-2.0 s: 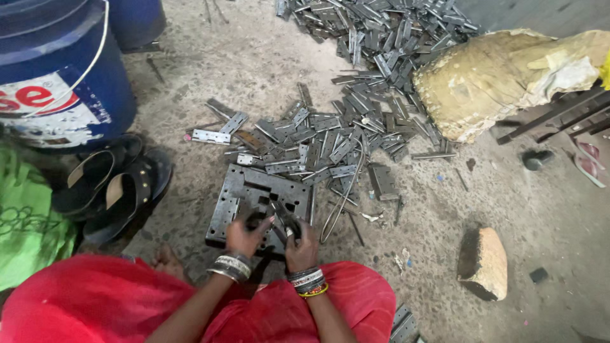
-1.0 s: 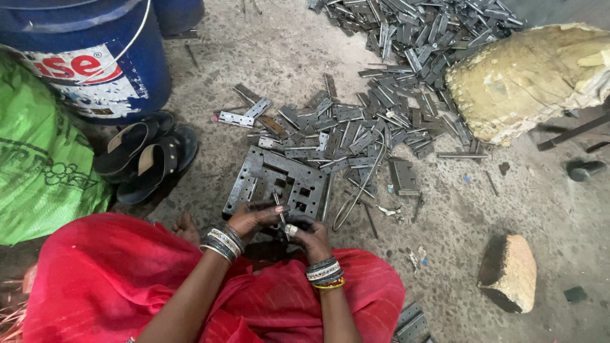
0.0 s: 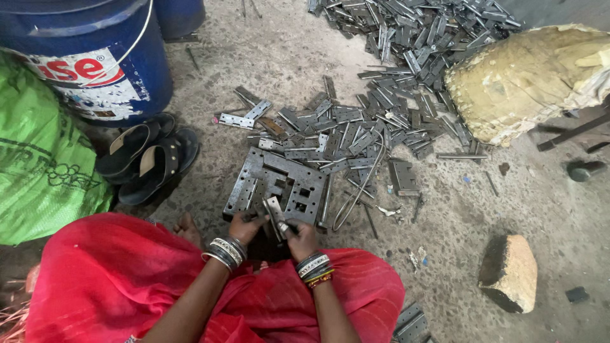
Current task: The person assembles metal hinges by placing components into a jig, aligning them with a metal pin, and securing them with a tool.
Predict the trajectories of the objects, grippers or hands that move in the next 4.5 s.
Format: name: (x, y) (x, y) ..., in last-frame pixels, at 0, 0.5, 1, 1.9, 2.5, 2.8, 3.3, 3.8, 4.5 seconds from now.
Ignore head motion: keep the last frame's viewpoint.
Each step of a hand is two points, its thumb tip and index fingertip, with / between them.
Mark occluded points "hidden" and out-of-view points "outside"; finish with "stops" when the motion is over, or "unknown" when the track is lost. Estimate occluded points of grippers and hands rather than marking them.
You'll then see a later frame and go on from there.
steel butt hinge: (275, 217) (273, 221) (272, 221) (273, 191) (265, 166) (260, 167) (246, 175) stops
steel butt hinge: hidden hidden hidden hidden hidden (324, 143) (310, 198) (308, 190) (310, 189)
small metal hammer: (326, 200) (326, 200) (326, 200) (326, 200) (326, 200) (326, 200) (326, 200) (330, 202) (346, 165)
left hand: (266, 217)/(261, 217) (263, 222)/(263, 216) (269, 223)/(261, 217) (267, 188)/(264, 187) (266, 181)/(266, 174) (266, 178)/(268, 167) (284, 198)/(284, 184) (300, 236)/(301, 199) (297, 236)/(304, 199)
right hand: (283, 226)/(283, 221) (288, 229)/(281, 228) (283, 228)/(282, 226) (331, 168)/(338, 162) (348, 161)/(350, 158) (321, 149)/(327, 141) (333, 214)/(333, 207) (336, 205)/(344, 201) (354, 180)/(367, 170)

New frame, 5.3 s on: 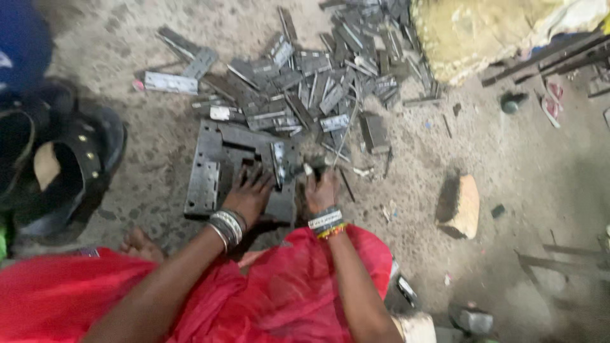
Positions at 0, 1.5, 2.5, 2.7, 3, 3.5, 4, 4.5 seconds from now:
steel butt hinge: (206, 185) (206, 185) (206, 185) (206, 185) (206, 185) (206, 185) (233, 161) (256, 162)
steel butt hinge: (281, 163) (280, 162) (283, 162) (283, 158) (283, 155) (285, 158) (289, 158) (301, 145)
small metal hammer: (310, 170) (292, 156) (284, 158) (285, 154) (292, 164) (284, 147) (273, 166) (273, 166)
left hand: (277, 220)/(274, 176) (273, 215)/(270, 178) (271, 215)/(270, 178) (271, 211)/(268, 173) (271, 211)/(269, 170) (269, 171)/(257, 153) (256, 154)/(250, 157) (254, 147)/(253, 149)
right hand: (311, 175)/(318, 167) (295, 165)/(303, 157) (297, 167)/(305, 156) (317, 162)/(323, 151) (305, 168)/(315, 159) (297, 161)/(310, 150) (290, 168)/(303, 162) (295, 148)/(296, 142)

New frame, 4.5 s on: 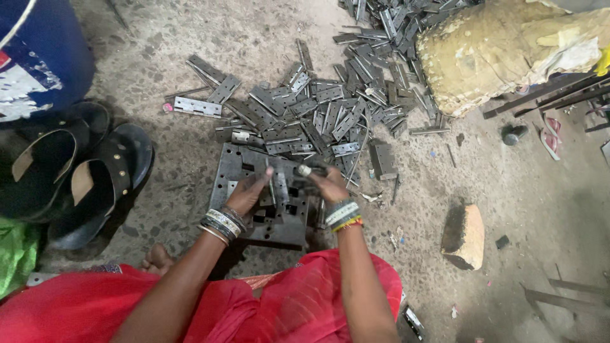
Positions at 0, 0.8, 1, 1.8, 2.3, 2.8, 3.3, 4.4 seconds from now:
steel butt hinge: (277, 188) (240, 140) (236, 147) (231, 160) (257, 164) (257, 153) (256, 149) (236, 152)
steel butt hinge: (313, 171) hidden hidden hidden (294, 170) (266, 169) (267, 169) (358, 152)
left hand: (270, 173)/(266, 174) (252, 150)/(260, 147) (239, 148)/(249, 143) (233, 143)/(249, 154) (276, 172)/(259, 157) (266, 171)/(262, 157) (267, 172)/(253, 154) (237, 153)/(230, 151)
right hand: (307, 174)/(307, 168) (309, 163)/(315, 141) (310, 165)/(314, 146) (311, 196)/(310, 180) (292, 180)/(293, 163) (279, 185)/(287, 169) (281, 187)/(282, 181) (343, 181)/(345, 176)

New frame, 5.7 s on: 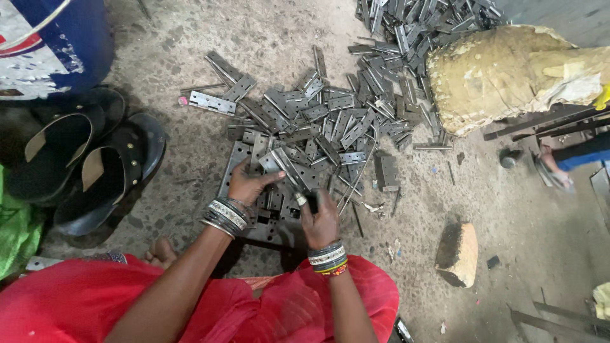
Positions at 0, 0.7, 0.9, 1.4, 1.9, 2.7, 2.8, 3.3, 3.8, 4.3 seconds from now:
steel butt hinge: (261, 154) (274, 163) (275, 164) (264, 162) hidden hidden hidden hidden hidden hidden
steel butt hinge: (289, 171) (293, 185) (295, 185) (298, 164) hidden hidden hidden hidden hidden hidden
stack of steel hinges: hidden hidden hidden hidden (248, 157) (254, 162) (247, 159) (239, 156) (233, 156) (249, 160)
steel butt hinge: hidden hidden hidden hidden hidden hidden hidden hidden (267, 194) (294, 163)
left hand: (281, 174)/(270, 158) (287, 188)/(286, 174) (287, 187)/(280, 169) (268, 152)/(273, 152) (254, 149)/(254, 140) (249, 144)/(258, 143) (257, 148)/(253, 144) (244, 146)/(246, 141) (234, 140)/(240, 138) (237, 136)/(248, 140)
right hand: (303, 199)/(310, 192) (312, 198)/(306, 190) (312, 198)/(305, 190) (317, 182)/(311, 179) (279, 189)/(293, 184) (284, 170)/(287, 164) (277, 183)/(281, 179) (243, 206)/(268, 186) (263, 203)/(273, 190) (301, 167)/(300, 158)

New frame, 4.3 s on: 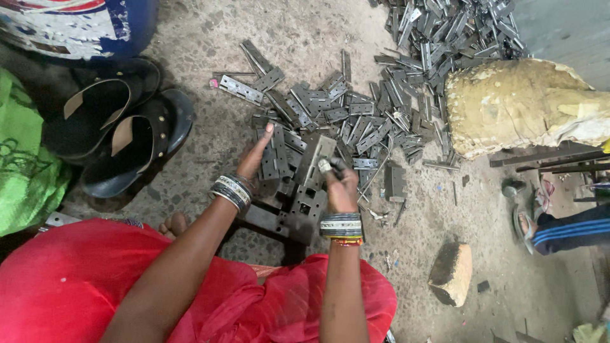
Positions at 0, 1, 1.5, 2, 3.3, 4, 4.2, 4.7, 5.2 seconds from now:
small metal hammer: hidden hidden hidden hidden (337, 190) (293, 166) (306, 157) (293, 167) (301, 160)
stack of steel hinges: (274, 152) (260, 141) (269, 147) (282, 151) (286, 168) stops
steel butt hinge: hidden (310, 141) (296, 150) hidden hidden hidden hidden hidden hidden
left hand: (269, 128)/(275, 133) (276, 141)/(271, 135) (286, 155)/(273, 148) (256, 123)/(271, 130) (294, 182)/(288, 161) (291, 184)/(292, 164) (293, 183)/(290, 161) (295, 183)/(294, 168) (293, 183)/(292, 166)
right hand: (322, 167)/(322, 159) (317, 154)/(318, 143) (302, 163)/(301, 154) (298, 158)/(299, 149) (335, 204)/(336, 207) (299, 191)/(311, 177) (307, 186)/(312, 182) (300, 192)/(305, 180) (305, 187)/(311, 177)

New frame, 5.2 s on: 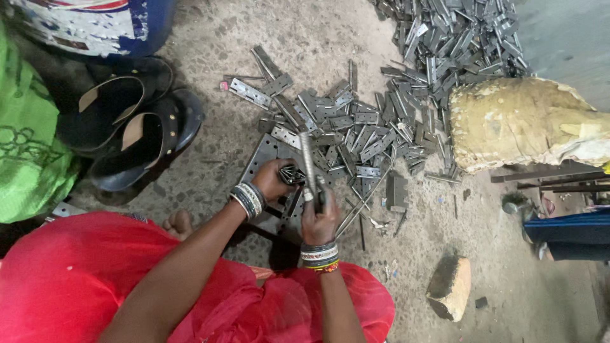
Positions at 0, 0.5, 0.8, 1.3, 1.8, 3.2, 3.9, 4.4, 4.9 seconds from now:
small metal hammer: (309, 167) (310, 169) (325, 164) (294, 175) (328, 173) (352, 196) stops
dark steel hinge: hidden hidden hidden hidden hidden hidden (290, 107) (291, 113) (270, 156)
right hand: (310, 194)/(317, 184) (308, 200)/(318, 187) (322, 203)/(332, 187) (298, 201)/(305, 185) (321, 203)/(332, 191) (300, 235)/(312, 226) (297, 124)/(303, 109) (300, 134)/(304, 122) (278, 170)/(282, 156)

